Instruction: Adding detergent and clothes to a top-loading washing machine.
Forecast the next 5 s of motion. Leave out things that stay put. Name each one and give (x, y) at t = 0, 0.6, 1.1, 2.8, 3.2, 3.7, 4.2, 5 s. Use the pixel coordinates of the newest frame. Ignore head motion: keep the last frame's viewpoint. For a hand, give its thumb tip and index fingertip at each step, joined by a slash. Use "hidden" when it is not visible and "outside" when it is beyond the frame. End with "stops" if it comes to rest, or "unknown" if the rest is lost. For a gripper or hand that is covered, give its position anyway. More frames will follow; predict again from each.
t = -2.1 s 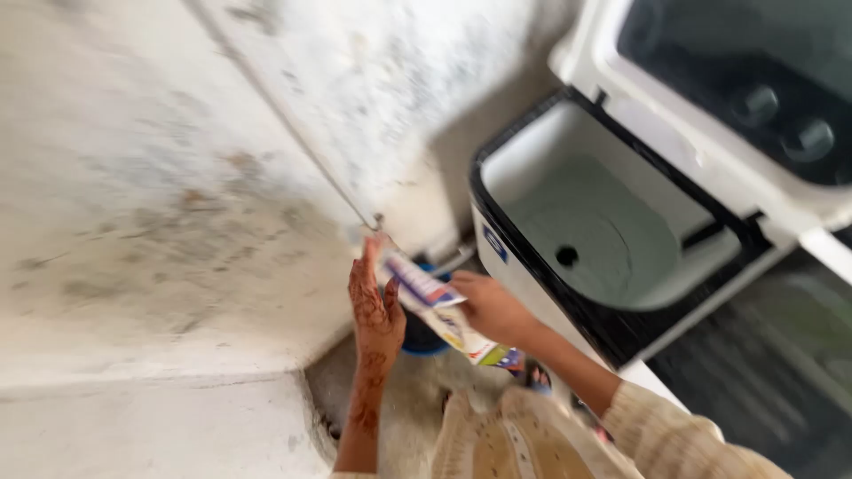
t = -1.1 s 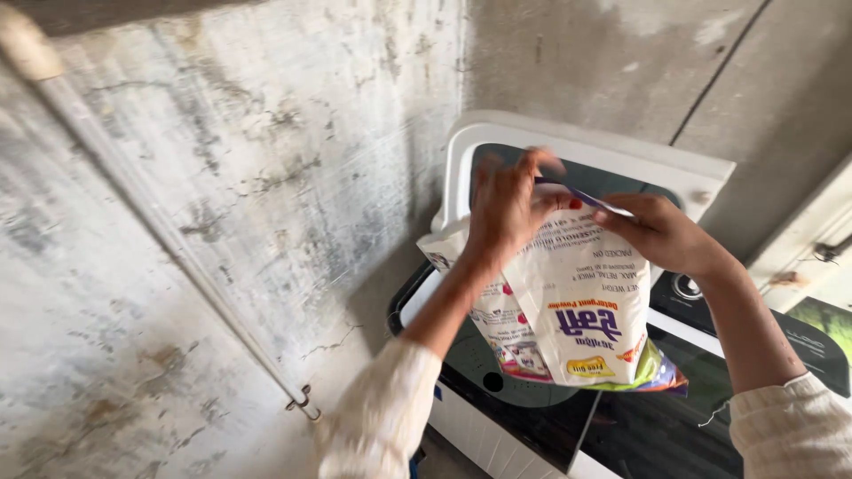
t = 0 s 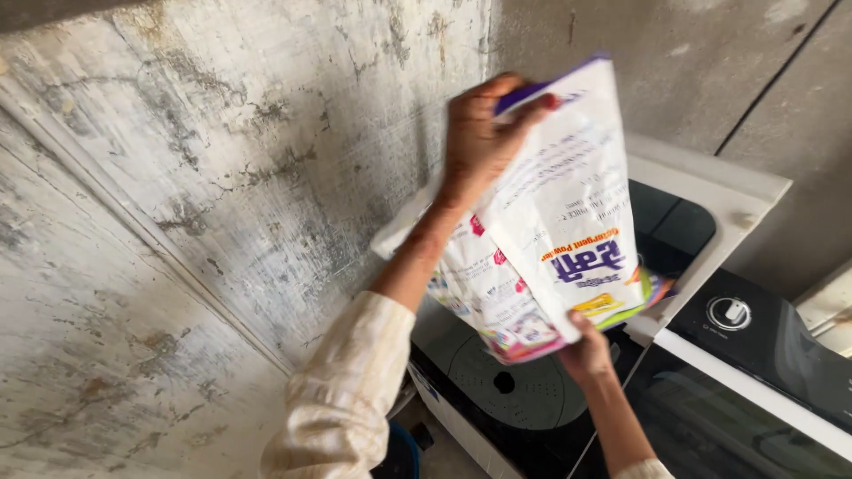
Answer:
white detergent powder bag: (549, 233) (632, 287) (638, 275) (641, 294) (587, 235) (633, 267) (606, 266) (640, 286)
left hand: (552, 101)/(546, 99) (520, 212)/(516, 208) (525, 213)/(523, 213) (520, 250)/(517, 241) (492, 188)/(485, 188) (532, 207)/(525, 203) (517, 222)/(512, 213) (537, 248)/(532, 235)
right hand: (571, 317)/(556, 297) (724, 345)/(761, 318) (734, 320)/(751, 296) (741, 308)/(775, 286) (666, 258)/(698, 247) (725, 304)/(760, 300) (679, 286)/(711, 277) (746, 309)/(769, 308)

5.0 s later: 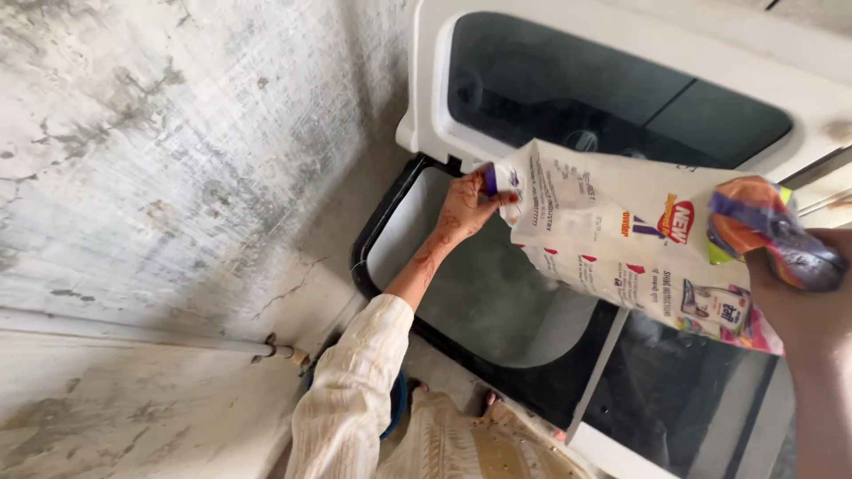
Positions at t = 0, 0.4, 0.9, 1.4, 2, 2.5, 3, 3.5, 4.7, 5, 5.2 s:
white detergent powder bag: (646, 242) (593, 210) (581, 192) (626, 236) (635, 228) (592, 241) (601, 192) (669, 237) (615, 262) (555, 192) (540, 180)
left hand: (515, 198)/(505, 177) (483, 159)/(473, 138) (461, 138)/(449, 132) (493, 178)/(486, 164) (511, 287)/(523, 299) (566, 277)/(610, 270) (559, 238)/(593, 232) (612, 296)/(632, 293) (531, 254)/(546, 248) (470, 222)/(474, 213) (432, 207)/(441, 212)
right hand: (765, 263)/(792, 262) (702, 229)/(736, 230) (683, 223)/(714, 228) (718, 279)/(749, 277) (746, 277)/(765, 289) (702, 287)/(723, 305) (694, 258)/(707, 283) (785, 282)/(795, 297) (631, 347)/(631, 323) (553, 288)/(539, 287) (534, 275)/(537, 269)

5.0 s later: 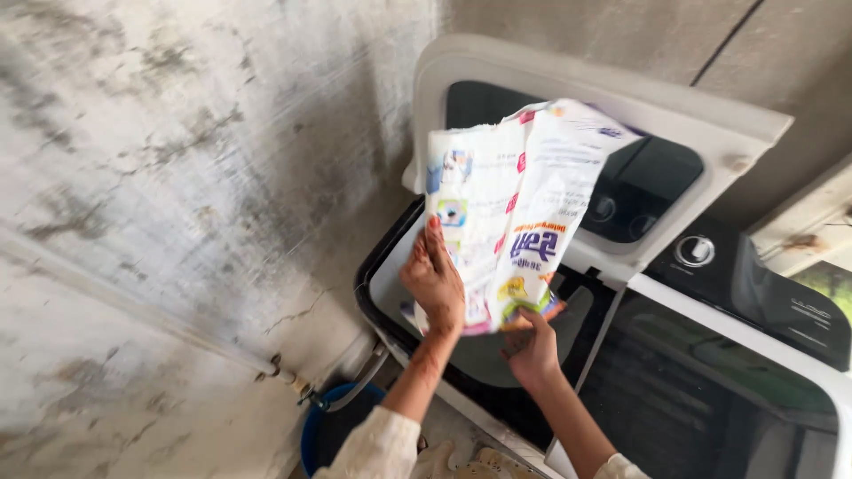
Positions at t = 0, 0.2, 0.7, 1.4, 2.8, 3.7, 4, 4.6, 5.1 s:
white detergent powder bag: (509, 216) (490, 201) (352, 225) outside hidden outside outside hidden hidden
left hand: (432, 227)/(440, 225) (404, 216)/(415, 224) (245, 289)/(270, 294) outside outside outside outside outside (407, 462)/(406, 457)
right hand: (529, 312)/(520, 315) (514, 303)/(520, 300) (490, 260)/(477, 266) (129, 459)/(153, 451) outside outside outside (395, 432)/(397, 448) (423, 412)/(415, 427)

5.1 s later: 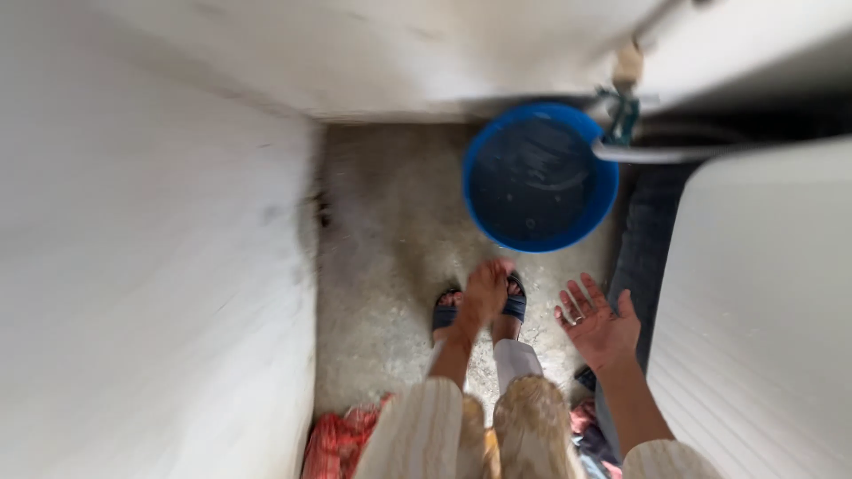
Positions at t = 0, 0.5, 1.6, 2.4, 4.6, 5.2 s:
left hand: (500, 275)/(505, 266) (570, 154)/(572, 174) (581, 306)/(576, 301) outside unknown
right hand: (624, 291)/(580, 279) (620, 282)/(582, 269) (601, 299)/(567, 279) outside unknown

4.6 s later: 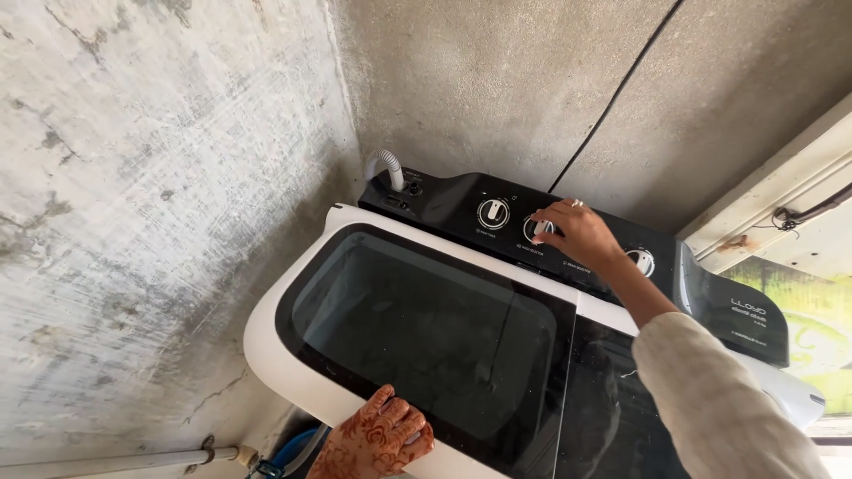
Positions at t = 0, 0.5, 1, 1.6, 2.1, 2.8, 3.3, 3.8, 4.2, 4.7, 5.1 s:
white washer lid with dark window: hidden (428, 347) (416, 343) (486, 224) (485, 219) (483, 212) stops
silver wash timer knob: (494, 213) (494, 221) (492, 217) hidden hidden (389, 186) stops
right hand: (530, 242)/(531, 213) (497, 228)/(498, 219) (482, 206)/(502, 214) (613, 274)/(605, 266) (564, 382)/(565, 369) (491, 425)/(494, 410) (488, 426)/(493, 422) stops

